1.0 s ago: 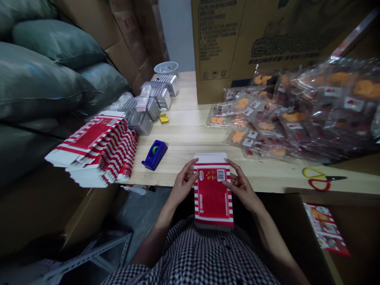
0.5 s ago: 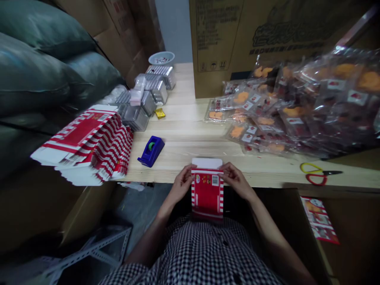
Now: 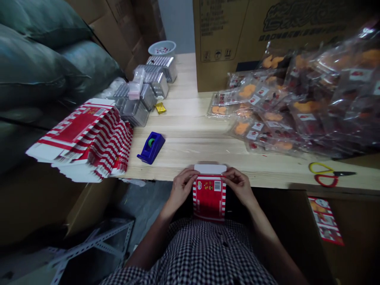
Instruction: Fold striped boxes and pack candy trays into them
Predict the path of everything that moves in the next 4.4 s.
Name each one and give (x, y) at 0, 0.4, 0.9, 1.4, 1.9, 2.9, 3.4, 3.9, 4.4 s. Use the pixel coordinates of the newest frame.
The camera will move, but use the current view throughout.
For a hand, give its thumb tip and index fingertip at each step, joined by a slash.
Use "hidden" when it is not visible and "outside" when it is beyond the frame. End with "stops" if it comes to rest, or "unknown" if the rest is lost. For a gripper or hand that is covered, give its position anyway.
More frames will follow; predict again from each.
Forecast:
left hand: (196, 176)/(200, 174) (196, 169)/(195, 165) (198, 171)/(201, 169) (206, 171)/(209, 168) (207, 167)/(209, 170) (206, 171)/(213, 171) (205, 177)/(213, 169) (203, 183)/(210, 172) (202, 182)/(205, 172)
right hand: (222, 178)/(224, 176) (221, 173)/(222, 172) (221, 171)/(220, 171) (217, 170)/(213, 166) (221, 168)/(214, 166) (226, 173)/(218, 167) (229, 174)/(224, 173) (226, 180)/(222, 177) (226, 181)/(222, 177)

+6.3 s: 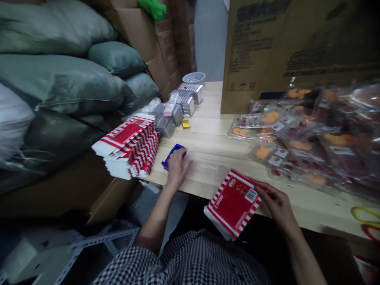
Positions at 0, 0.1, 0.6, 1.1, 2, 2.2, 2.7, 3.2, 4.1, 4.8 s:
red and white striped box: (234, 203) (234, 206) (218, 205) (210, 196) (215, 205) (216, 211) (233, 177) (225, 182) (228, 173) (226, 175)
clear wrapped candy tray: (274, 158) (274, 158) (274, 158) (274, 158) (274, 158) (274, 158) (274, 158) (274, 158) (276, 148) (260, 144)
left hand: (193, 164)/(188, 154) (177, 162)/(171, 156) (168, 159)/(168, 163) (165, 170)/(164, 173) (215, 184)/(199, 167) (217, 187)/(199, 168) (218, 185)/(223, 176) (227, 204)/(234, 192) (234, 167)/(238, 164) (250, 157)/(249, 150)
right hand: (256, 189)/(252, 182) (255, 192)/(251, 185) (239, 193)/(236, 184) (233, 186)/(230, 179) (224, 195)/(216, 183) (226, 196)/(218, 185) (258, 180)/(256, 165) (247, 187)/(252, 173) (267, 152)/(263, 147) (284, 148)/(283, 152)

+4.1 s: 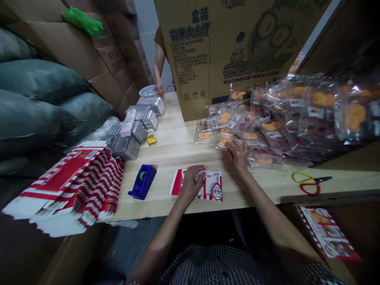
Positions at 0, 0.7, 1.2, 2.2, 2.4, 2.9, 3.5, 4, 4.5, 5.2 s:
red and white striped box: (198, 184) (196, 186) (194, 189) (200, 194) (200, 197) (209, 198) (205, 195) (204, 197) (202, 195) (201, 199)
clear wrapped candy tray: (233, 146) (217, 147) (151, 179) (160, 209) (162, 212) (167, 211) (164, 206) (167, 204) (161, 200) (168, 192)
clear wrapped candy tray: hidden (210, 161) (188, 159) stops
left hand: (204, 174)/(206, 169) (211, 162)/(210, 154) (147, 184)/(142, 177) (156, 212)/(155, 203) (159, 214)/(160, 204) (163, 217)/(164, 202) (153, 203)/(156, 193) (162, 199)/(167, 188) (152, 195)/(158, 183) (162, 183)/(166, 175)
right hand: (227, 151)/(223, 147) (235, 146)/(236, 149) (202, 193)/(201, 174) (210, 207)/(200, 175) (211, 210)/(199, 180) (205, 211)/(191, 183) (203, 208)/(198, 172) (201, 211)/(193, 178) (202, 209)/(195, 173) (204, 214)/(190, 179)

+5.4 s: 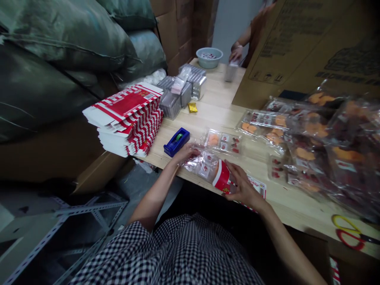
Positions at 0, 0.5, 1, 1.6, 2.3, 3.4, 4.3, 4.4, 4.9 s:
red and white striped box: (239, 184) (226, 182) (233, 182) (228, 180) (244, 182) (243, 180) (234, 183) stops
clear wrapped candy tray: (201, 164) (208, 178) (229, 181) (221, 179) (208, 171) (196, 180) (196, 181) (195, 182) (200, 180)
left hand: (201, 156)/(204, 149) (197, 164)/(195, 159) (207, 169)/(205, 174) (212, 173)/(206, 175) (195, 187)/(202, 168) (186, 180)/(190, 174) (204, 170)/(209, 166) (203, 169)/(208, 167) (211, 170)/(217, 168)
right hand: (225, 194)/(225, 162) (234, 184)/(244, 162) (267, 183)/(264, 171) (231, 199)/(238, 167) (240, 195)/(241, 167) (237, 193)/(240, 165) (229, 195)/(230, 167) stops

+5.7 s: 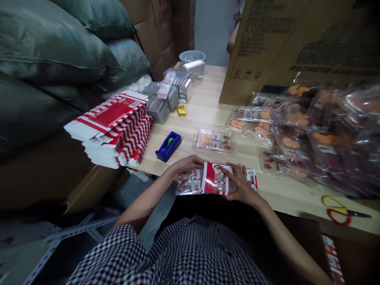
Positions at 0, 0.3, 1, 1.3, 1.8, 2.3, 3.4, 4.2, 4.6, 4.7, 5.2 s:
red and white striped box: (229, 180) (228, 179) (226, 178) (227, 178) (224, 175) (227, 175) (233, 173) (241, 181) stops
left hand: (206, 171)/(209, 171) (207, 170)/(210, 171) (195, 163)/(196, 156) (190, 174)/(186, 171) (206, 171)/(208, 172) (209, 173)/(208, 170) (231, 166)/(228, 157) (233, 169)/(231, 161) (225, 165)/(226, 160) (226, 166)/(225, 157) (231, 171)/(228, 155)
right hand: (226, 195)/(221, 167) (225, 193)/(220, 166) (222, 192)/(217, 167) (222, 191)/(216, 165) (217, 188)/(215, 163) (210, 192)/(214, 163) (246, 172)/(247, 158) (260, 174)/(257, 169) (259, 175)/(257, 173) (258, 175)/(257, 173) (263, 175)/(258, 173)

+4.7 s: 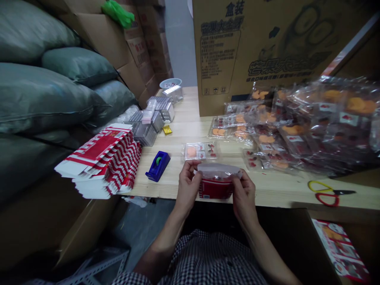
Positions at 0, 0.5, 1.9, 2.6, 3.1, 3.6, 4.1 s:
red and white striped box: (217, 182) (217, 183) (214, 180) (210, 207) (209, 215) stops
left hand: (204, 173)/(201, 165) (209, 176)/(204, 163) (199, 169)/(207, 169) (199, 181)/(203, 175) (199, 191)/(204, 187) unknown
right hand: (232, 175)/(231, 174) (235, 174)/(231, 173) (232, 169)/(227, 169) (219, 183)/(214, 177) (216, 192)/(212, 189) (214, 190)/(211, 188) (214, 188)/(212, 187)

